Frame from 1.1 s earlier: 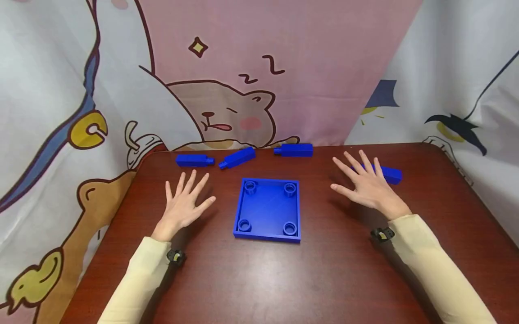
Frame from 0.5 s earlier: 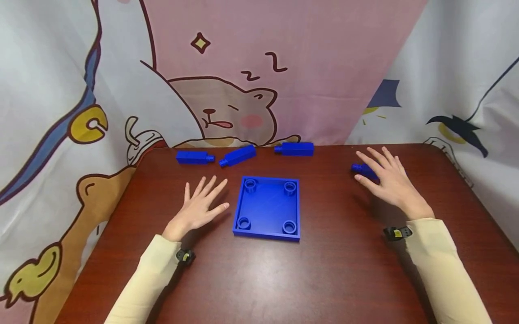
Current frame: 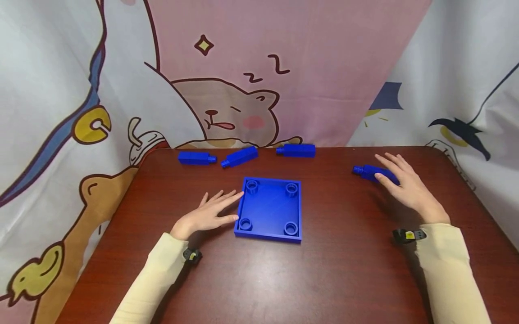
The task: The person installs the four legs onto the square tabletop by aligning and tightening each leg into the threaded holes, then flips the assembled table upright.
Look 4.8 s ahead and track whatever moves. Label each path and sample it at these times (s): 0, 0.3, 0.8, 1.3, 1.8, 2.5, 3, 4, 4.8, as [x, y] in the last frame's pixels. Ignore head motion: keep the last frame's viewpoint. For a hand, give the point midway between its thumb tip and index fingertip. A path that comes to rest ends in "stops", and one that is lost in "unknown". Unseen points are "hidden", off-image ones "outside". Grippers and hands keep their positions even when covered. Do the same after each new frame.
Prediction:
blue square tabletop: [269, 210] [273, 209] [283, 206] [283, 206] stops
blue table leg: [378, 174] [378, 174] [378, 174] [379, 174] [374, 171] [364, 171] [355, 180] [331, 201] [314, 208]
left hand: [246, 205] [249, 205] [259, 204] unknown
right hand: [384, 167] [389, 171] [404, 175] [405, 177] [402, 171] [388, 172] [381, 178] [356, 193] [325, 201]

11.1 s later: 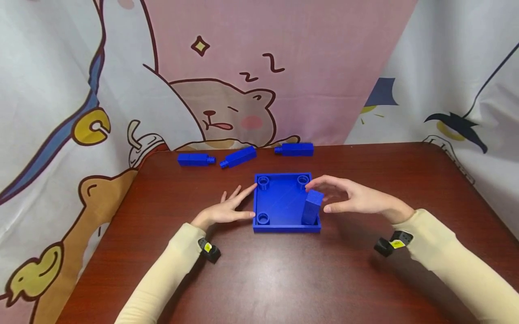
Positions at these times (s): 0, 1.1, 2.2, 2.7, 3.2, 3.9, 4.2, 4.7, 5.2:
right hand: [321, 198] [324, 200] [319, 198] [318, 197] [323, 185] [322, 153] [322, 146] [316, 146] [314, 152]

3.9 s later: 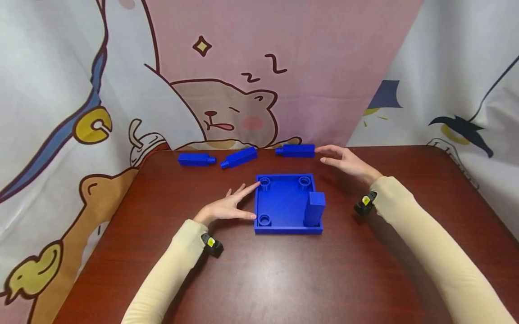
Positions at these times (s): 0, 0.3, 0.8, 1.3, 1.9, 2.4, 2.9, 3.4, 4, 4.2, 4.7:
blue table leg: [296, 150] [296, 150] [296, 151] [295, 152] [299, 152] [306, 150] [310, 157] [317, 166] [306, 170] stops
right hand: [324, 155] [324, 148] [318, 148] [316, 154] [320, 149] [326, 142] [331, 146] [334, 152] [319, 156] stops

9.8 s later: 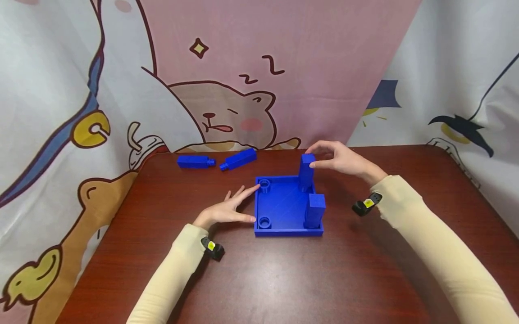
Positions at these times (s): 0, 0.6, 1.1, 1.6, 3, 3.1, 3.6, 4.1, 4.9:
blue table leg: [239, 159] [239, 159] [239, 159] [239, 159] [240, 160] [240, 161] [243, 166] [250, 161] [261, 163]
left hand: [263, 202] [263, 202] [263, 201] [246, 175] [242, 161] [242, 162] [244, 167] [251, 164] [263, 169]

